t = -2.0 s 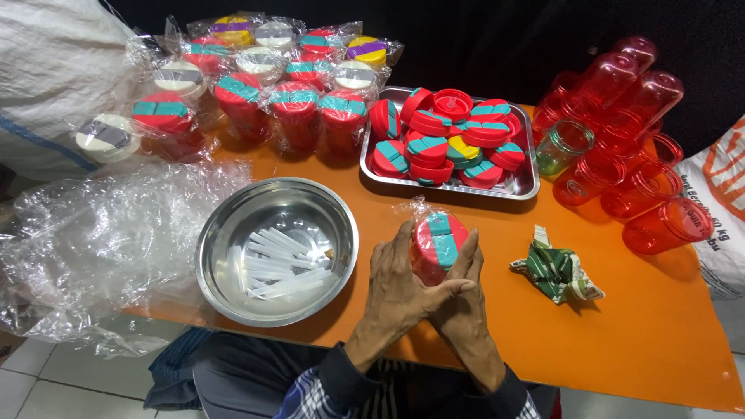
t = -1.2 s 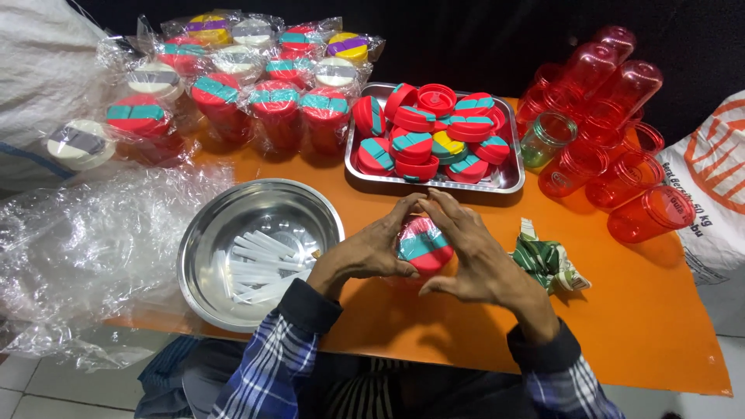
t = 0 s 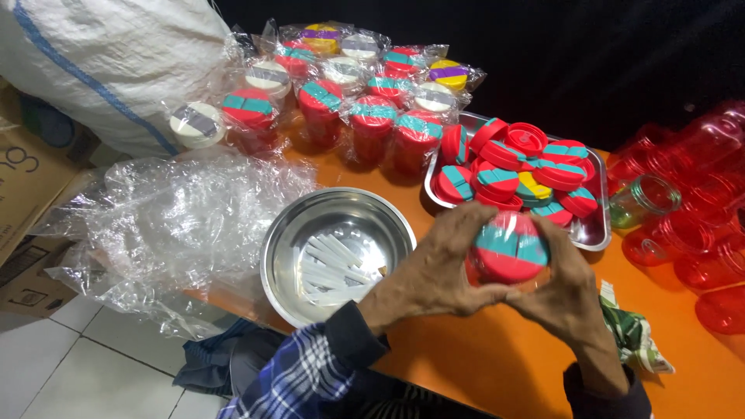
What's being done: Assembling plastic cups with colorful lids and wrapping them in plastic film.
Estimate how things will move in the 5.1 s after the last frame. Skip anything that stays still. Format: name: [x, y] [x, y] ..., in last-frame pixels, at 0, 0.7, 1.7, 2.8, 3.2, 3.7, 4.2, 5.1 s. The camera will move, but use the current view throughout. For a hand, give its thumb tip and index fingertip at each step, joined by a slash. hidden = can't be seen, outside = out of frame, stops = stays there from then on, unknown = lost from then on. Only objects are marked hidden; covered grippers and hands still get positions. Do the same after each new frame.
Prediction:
film-wrapped red cup with red and teal lid: [508, 250] [313, 129] [297, 136] [305, 137] [308, 142] stops
green and white patterned cloth: [629, 334] [629, 334] [629, 334] [629, 334] [629, 334] [629, 334] [629, 334] [607, 328]
left hand: [513, 293]/[502, 211] [306, 112]/[286, 113] [288, 125]/[274, 128] [287, 123]/[267, 139] [306, 151]/[282, 151] [490, 228]/[490, 219] [636, 320]/[634, 292] [677, 350]/[697, 322]
right hand: [486, 286]/[528, 216] [298, 145]/[331, 100] [291, 159]/[315, 117] [317, 173]/[339, 126] [366, 181]/[377, 174] [485, 242]/[488, 252] [708, 327]/outside [740, 325]/outside

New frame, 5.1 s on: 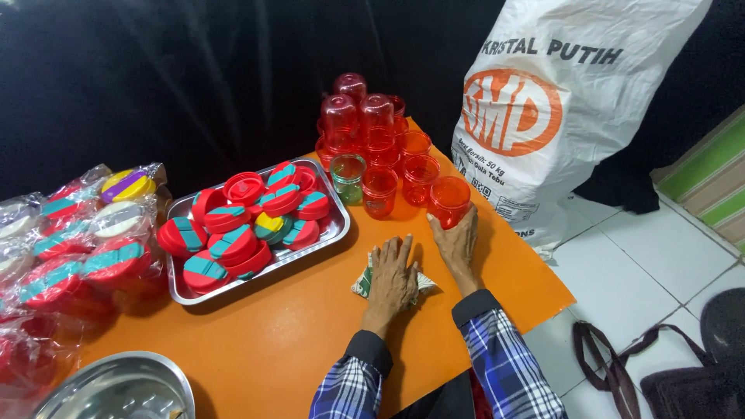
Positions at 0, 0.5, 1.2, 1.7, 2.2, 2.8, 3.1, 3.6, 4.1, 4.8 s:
translucent red plastic cup: [448, 203] [381, 252] [305, 280] [296, 287] [309, 283] [292, 281] [297, 289] [291, 294] [300, 291] [301, 290]
green and white patterned cloth: [384, 279] [380, 307] [332, 324] [345, 296] [280, 258] [287, 305] [286, 303] [277, 306] [286, 305] [274, 303]
left hand: [415, 264]/[411, 237] [394, 271]/[345, 245] [305, 292]/[283, 275] [241, 303]/[268, 280] [285, 296]/[270, 272] [217, 299]/[230, 292] [210, 298]/[233, 298] [200, 321]/[217, 305] [215, 302]/[240, 295] [221, 302]/[240, 292]
right hand: [426, 222]/[464, 204] [380, 282]/[390, 243] [299, 363]/[299, 336] [331, 309]/[335, 300] [283, 280]/[277, 277] [287, 330]/[266, 313] [271, 333]/[253, 322] [256, 365]/[252, 328] [257, 367]/[259, 304] [237, 377]/[238, 313]

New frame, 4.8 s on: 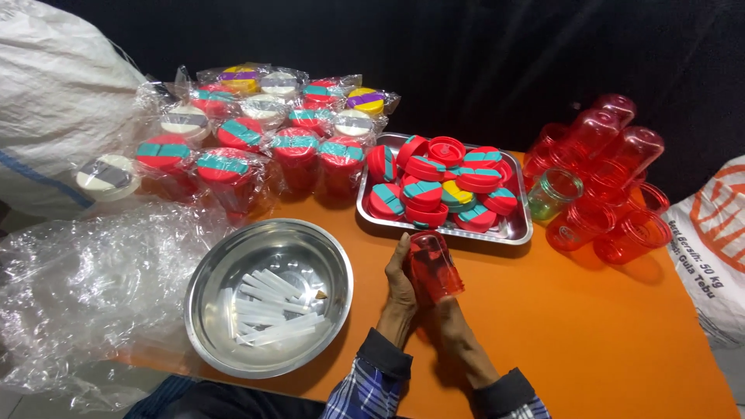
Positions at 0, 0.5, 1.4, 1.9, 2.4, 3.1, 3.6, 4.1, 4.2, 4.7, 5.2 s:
translucent red plastic cup: [433, 267] [436, 267] [440, 266] [433, 265] [417, 255] [419, 265] [426, 265] [432, 264] [428, 262] [419, 269] [431, 264]
green and white patterned cloth: [432, 265] [437, 272] [444, 271] [436, 269] [483, 270] [441, 251] [451, 246] [458, 245] [452, 248] [444, 242] [456, 233]
left hand: [407, 237]/[424, 240] [415, 235]/[425, 238] [419, 241]/[431, 241] [410, 235]/[430, 242] [391, 232]/[408, 230] [421, 236]/[432, 233] [421, 237]/[431, 232] [423, 242]/[431, 240] [418, 242]/[427, 241] [409, 241]/[422, 231] [429, 240]/[438, 230]
right hand: [398, 308]/[414, 256] [395, 307]/[406, 269] [444, 293]/[411, 257] [397, 303]/[409, 260] [494, 268]/[493, 269] [424, 297]/[420, 263] [442, 297]/[440, 255] [454, 272]/[461, 261] [445, 282]/[454, 274] [429, 301]/[429, 262] [440, 294]/[445, 250]

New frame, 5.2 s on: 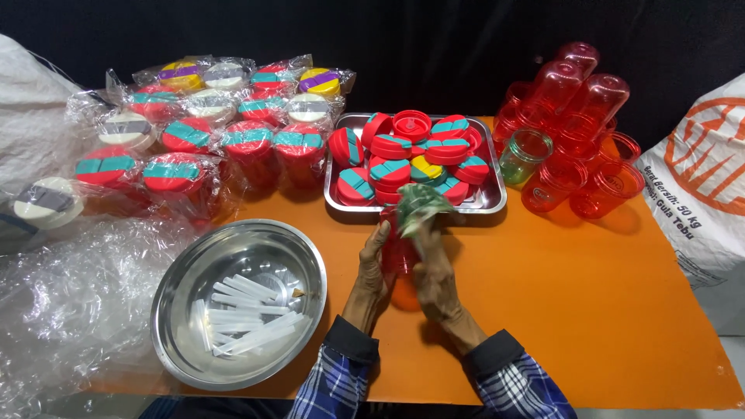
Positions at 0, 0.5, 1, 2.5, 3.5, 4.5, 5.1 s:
translucent red plastic cup: [399, 242] [402, 240] [400, 233] [428, 258] [413, 238] [520, 223] [529, 226]
green and white patterned cloth: [421, 207] [430, 213] [429, 216] [443, 220] [513, 304] stops
left hand: [393, 218]/[403, 207] [396, 219]/[401, 213] [392, 218]/[395, 211] [429, 252]/[435, 232] [392, 224]/[399, 214] [460, 273]/[456, 251] [496, 290]/[495, 270]
right hand: [411, 271]/[414, 226] [421, 259]/[429, 221] [418, 257]/[426, 230] [463, 239]/[444, 217] [524, 261]/[531, 256] [494, 232]/[552, 205] [508, 228]/[563, 205]

